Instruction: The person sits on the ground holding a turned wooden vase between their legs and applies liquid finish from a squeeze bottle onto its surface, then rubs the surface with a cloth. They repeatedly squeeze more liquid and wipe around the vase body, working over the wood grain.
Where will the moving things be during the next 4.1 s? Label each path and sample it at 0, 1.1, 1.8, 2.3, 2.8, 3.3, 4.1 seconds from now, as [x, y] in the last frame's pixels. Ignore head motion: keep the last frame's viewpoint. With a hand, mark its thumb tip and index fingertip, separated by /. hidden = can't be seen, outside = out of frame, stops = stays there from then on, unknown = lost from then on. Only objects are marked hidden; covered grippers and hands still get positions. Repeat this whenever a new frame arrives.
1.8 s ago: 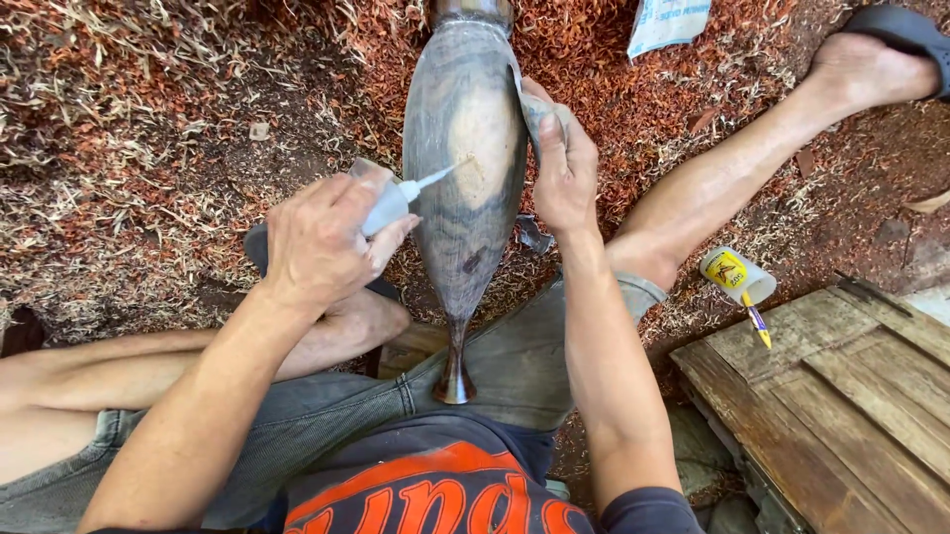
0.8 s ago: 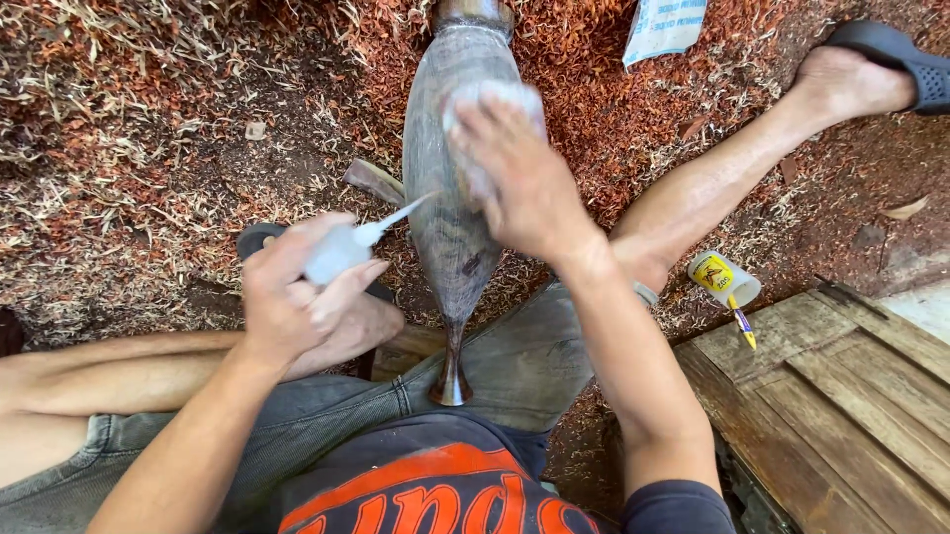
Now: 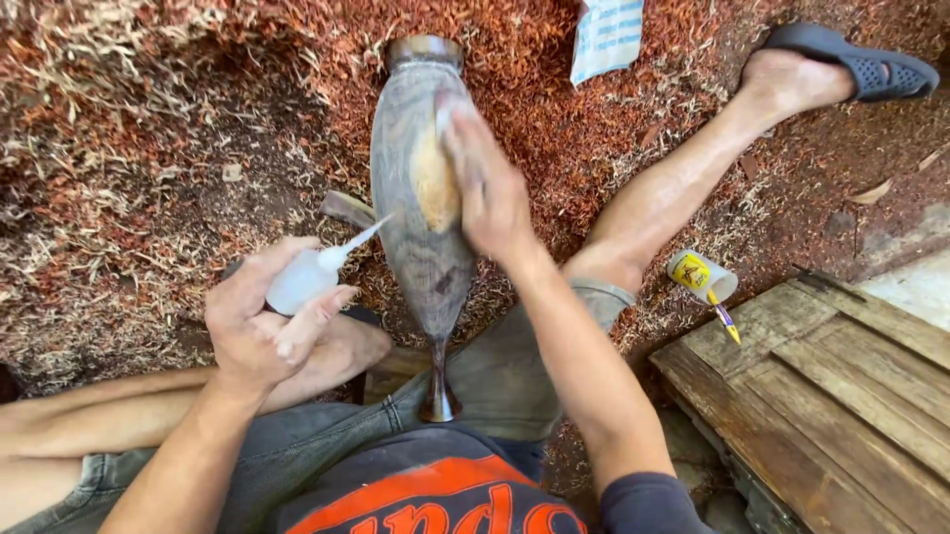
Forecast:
turned wooden vase: [423, 205] [432, 197] [429, 194] [421, 202] [420, 196] [417, 207] [419, 224]
translucent white squeeze bottle: [303, 280] [337, 210] [340, 220] [214, 260] [314, 281] [362, 314] [387, 294]
folded white sanding cloth with blue print: [453, 122] [487, 113] [454, 87] [433, 129] [451, 167] [488, 298] [407, 356]
left hand: [341, 287]/[307, 239] [375, 222]/[346, 179] [372, 231]/[344, 189] [261, 265]/[220, 226] [343, 303]/[325, 262] [373, 330]/[372, 293] [411, 320]/[402, 278]
right hand: [469, 167]/[453, 128] [502, 111]/[475, 91] [462, 96]/[445, 72] [419, 193]/[401, 158] [462, 210]/[443, 183] [496, 317]/[487, 280] [427, 334]/[437, 297]

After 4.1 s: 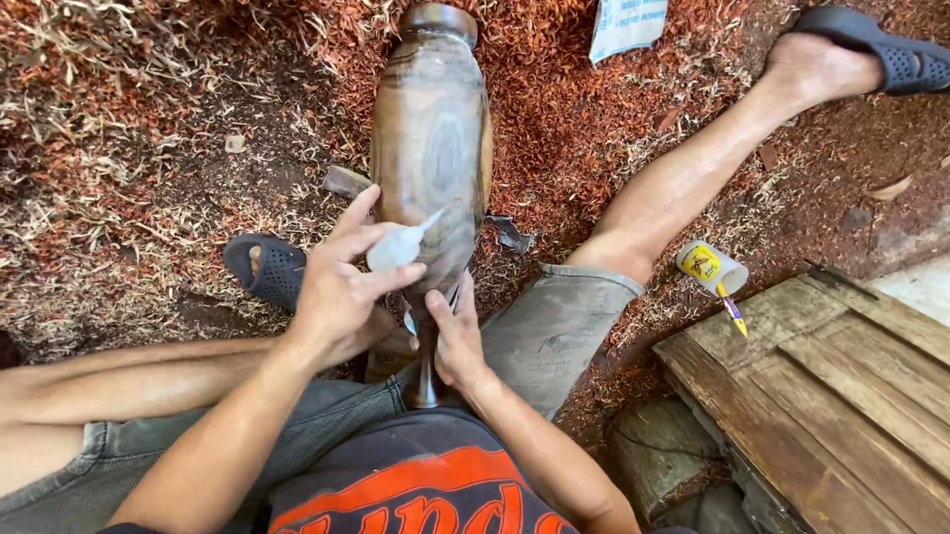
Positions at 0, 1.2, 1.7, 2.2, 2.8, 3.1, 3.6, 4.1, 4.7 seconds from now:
turned wooden vase: [430, 178] [431, 163] [424, 180] [429, 186] [437, 184] [444, 185] [447, 178] [440, 185] [451, 182]
translucent white squeeze bottle: [395, 248] [319, 220] [210, 249] [322, 200] [412, 170] [423, 163] [195, 251] [298, 235] [439, 135]
folded white sanding cloth with blue print: [414, 316] [475, 132] [429, 222] [478, 165] [516, 142] [519, 127] [479, 209] [486, 121] [525, 135]
left hand: [418, 276]/[410, 233] [350, 233]/[320, 190] [250, 262]/[214, 220] [347, 217]/[330, 165] [411, 181]/[404, 155] [425, 177]/[417, 146] [243, 268]/[214, 227] [329, 257]/[316, 200] [442, 153]/[436, 126]
right hand: [435, 294]/[448, 260] [471, 192]/[479, 137] [426, 244]/[411, 205] [495, 211]/[477, 190] [540, 142]/[507, 129] [539, 132]/[502, 114] [486, 234]/[476, 200] [498, 171]/[490, 138] [548, 139]/[517, 123]

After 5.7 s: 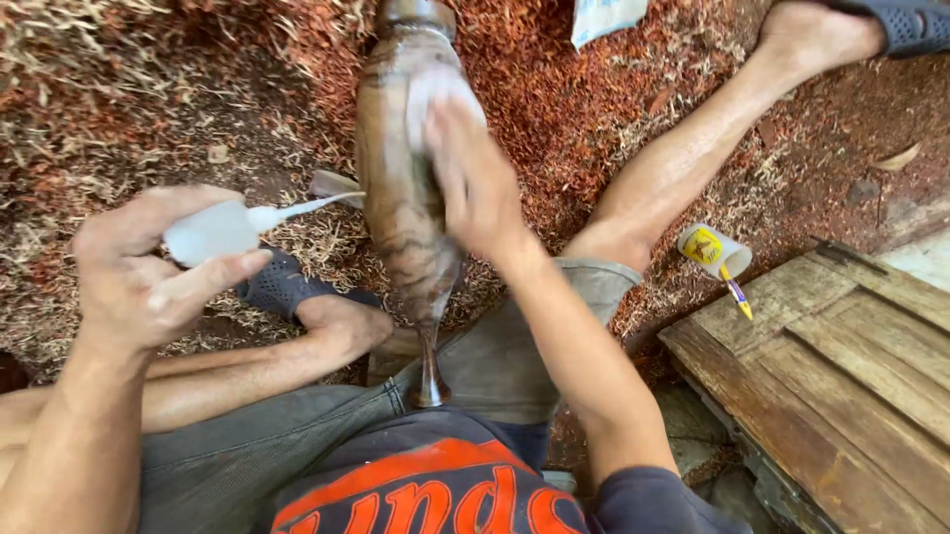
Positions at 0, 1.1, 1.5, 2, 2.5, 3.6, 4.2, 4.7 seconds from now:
translucent white squeeze bottle: [215, 233] [314, 151] [278, 197] [135, 195] [146, 197] [200, 181] [193, 177] [193, 177]
folded white sanding cloth with blue print: [441, 104] [451, 75] [418, 69] [418, 64] [429, 112] [528, 289] [418, 325] [388, 310]
left hand: [253, 253]/[230, 204] [343, 176]/[328, 148] [307, 219]/[298, 184] [175, 219]/[152, 160] [187, 220]/[167, 164] [211, 182]/[183, 174] [233, 291]/[196, 291] [387, 374]/[407, 355]
right hand: [445, 164]/[430, 131] [467, 80]/[442, 49] [439, 103]/[417, 76] [435, 119]/[411, 94] [437, 163]/[419, 133] [577, 284]/[558, 263] [464, 308]/[442, 295] [444, 308]/[416, 295]

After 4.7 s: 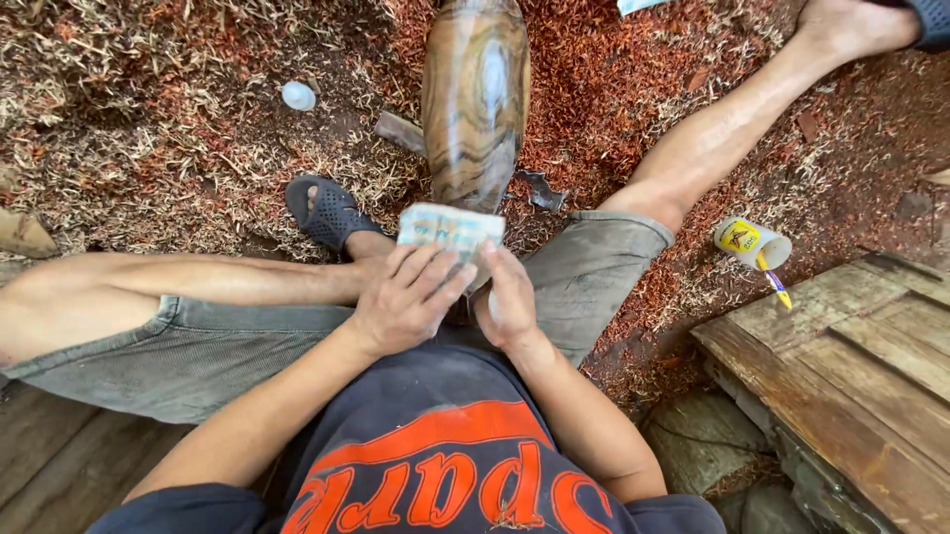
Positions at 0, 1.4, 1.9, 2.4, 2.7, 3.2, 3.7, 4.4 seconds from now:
turned wooden vase: [475, 125] [466, 139] [471, 129] [473, 130] [466, 125] [468, 132] [479, 134] [486, 141]
folded white sanding cloth with blue print: [450, 239] [453, 232] [458, 204] [457, 156] [466, 179] [466, 192] [472, 210] [441, 55]
left hand: [445, 298]/[469, 272] [474, 249]/[502, 229] [479, 222]/[507, 179] [472, 196]/[495, 178] [492, 203]/[515, 181] [482, 220]/[516, 192] [487, 215]/[512, 195] [485, 108]/[498, 93]
right hand: [498, 245]/[472, 235] [458, 292]/[459, 276] [460, 286]/[458, 262] [470, 281]/[479, 244] [468, 280]/[476, 248] [468, 284]/[472, 256] [482, 289]/[476, 268] [472, 303]/[467, 293]

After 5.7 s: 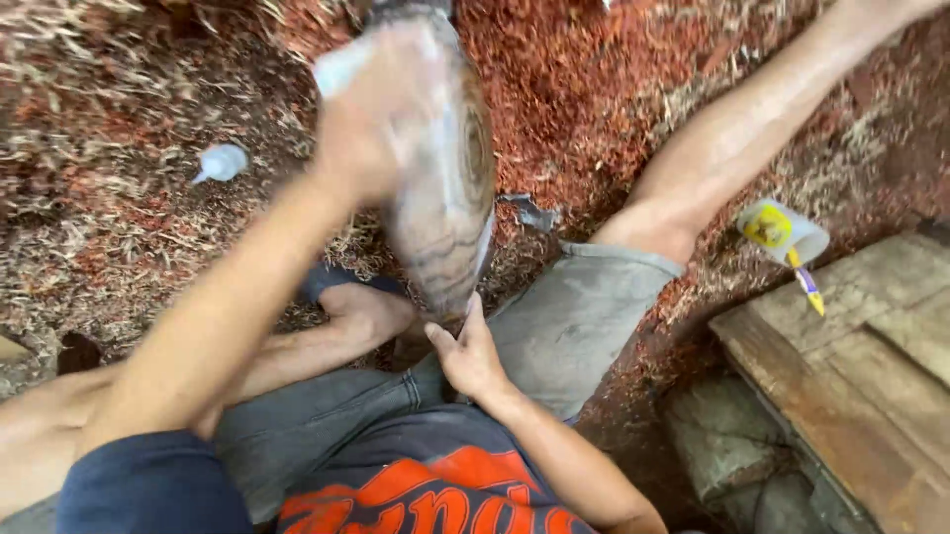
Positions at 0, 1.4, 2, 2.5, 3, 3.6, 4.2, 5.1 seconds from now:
turned wooden vase: [436, 169] [448, 161] [471, 168] [462, 161] [457, 157] [465, 152] [484, 157] [466, 143]
folded white sanding cloth with blue print: [371, 74] [450, 166] [454, 240] [444, 170] [436, 71] [456, 80] [489, 230] [464, 208]
left hand: [429, 157]/[437, 132] [470, 215]/[496, 183] [471, 282]/[496, 256] [470, 238]/[488, 216] [485, 152]/[500, 119] [482, 158]/[490, 143] [498, 280]/[497, 266] [482, 244]/[512, 204]
right hand: [432, 327]/[450, 282] [439, 320]/[459, 280] [447, 320]/[454, 301] [448, 323]/[453, 316] [445, 321]/[457, 317] [446, 319]/[453, 310] [456, 314]/[456, 309] [451, 306]/[455, 303]

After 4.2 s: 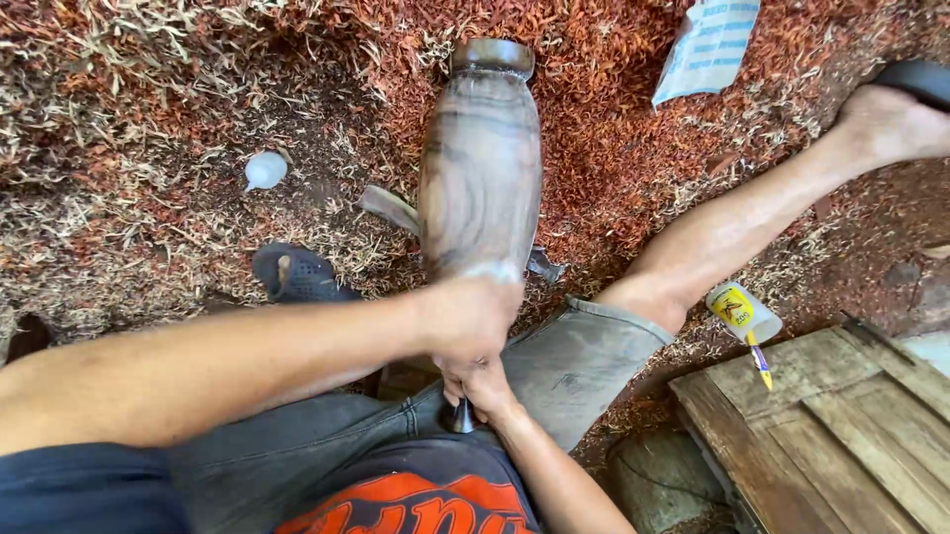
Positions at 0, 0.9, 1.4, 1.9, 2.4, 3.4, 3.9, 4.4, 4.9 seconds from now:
turned wooden vase: [479, 208] [465, 195] [463, 193] [473, 193] [467, 192] [466, 214] [456, 198] [467, 207] [461, 202]
folded white sanding cloth with blue print: [484, 282] [465, 263] [470, 183] [457, 138] [448, 110] [450, 189] [479, 252] [472, 308] [470, 308]
left hand: [489, 331]/[489, 316] [480, 298]/[511, 262] [486, 257]/[514, 232] [486, 223]/[517, 190] [479, 161]/[506, 130] [488, 232]/[509, 187] [490, 275]/[517, 235] [493, 334]/[519, 300] [485, 337]/[507, 310]
right hand: [440, 357]/[440, 352] [438, 351]/[442, 347] [438, 349]/[444, 347] [440, 347]/[444, 343] [439, 346]/[448, 347] [444, 349]/[454, 350] [439, 348]/[447, 338] [446, 351]/[461, 323] [442, 353]/[463, 317]

